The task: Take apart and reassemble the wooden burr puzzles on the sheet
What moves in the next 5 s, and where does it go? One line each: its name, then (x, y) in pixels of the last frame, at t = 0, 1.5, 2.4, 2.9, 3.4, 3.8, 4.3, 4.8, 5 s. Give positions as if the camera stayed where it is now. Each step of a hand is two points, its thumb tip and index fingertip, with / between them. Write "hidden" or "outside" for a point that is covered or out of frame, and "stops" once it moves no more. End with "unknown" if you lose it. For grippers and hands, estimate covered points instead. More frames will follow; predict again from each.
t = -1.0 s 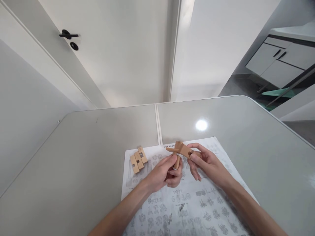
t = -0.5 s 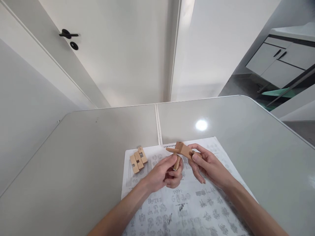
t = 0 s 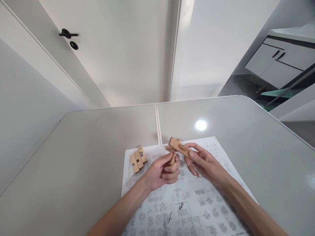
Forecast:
brown wooden cross burr puzzle: (177, 149) (181, 148) (181, 150) (183, 151) (198, 136) (206, 136) (207, 137) stops
left hand: (174, 153)/(176, 164) (179, 156)/(182, 168) (180, 161)/(180, 172) (178, 159)/(178, 173) (177, 155)/(179, 169) (180, 157)/(179, 169) (180, 157)/(178, 169) (188, 169)/(182, 176) (184, 173)/(179, 177)
right hand: (189, 152)/(183, 150) (189, 152)/(188, 154) (190, 153)/(190, 155) (188, 157)/(189, 162) (200, 141)/(200, 148) (206, 138)/(205, 141) (207, 139)/(205, 141) (190, 146)/(188, 147) (188, 149)/(186, 149)

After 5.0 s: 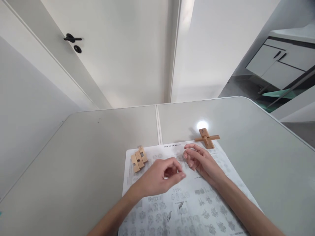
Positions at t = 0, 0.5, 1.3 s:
bunch of light notched wooden puzzle pieces: (139, 159) (139, 159) (170, 165)
left hand: (183, 172)/(178, 176) (147, 166)/(140, 147) (178, 174)/(175, 154)
right hand: (187, 149)/(185, 149) (187, 150)/(186, 153) (187, 152)/(186, 156)

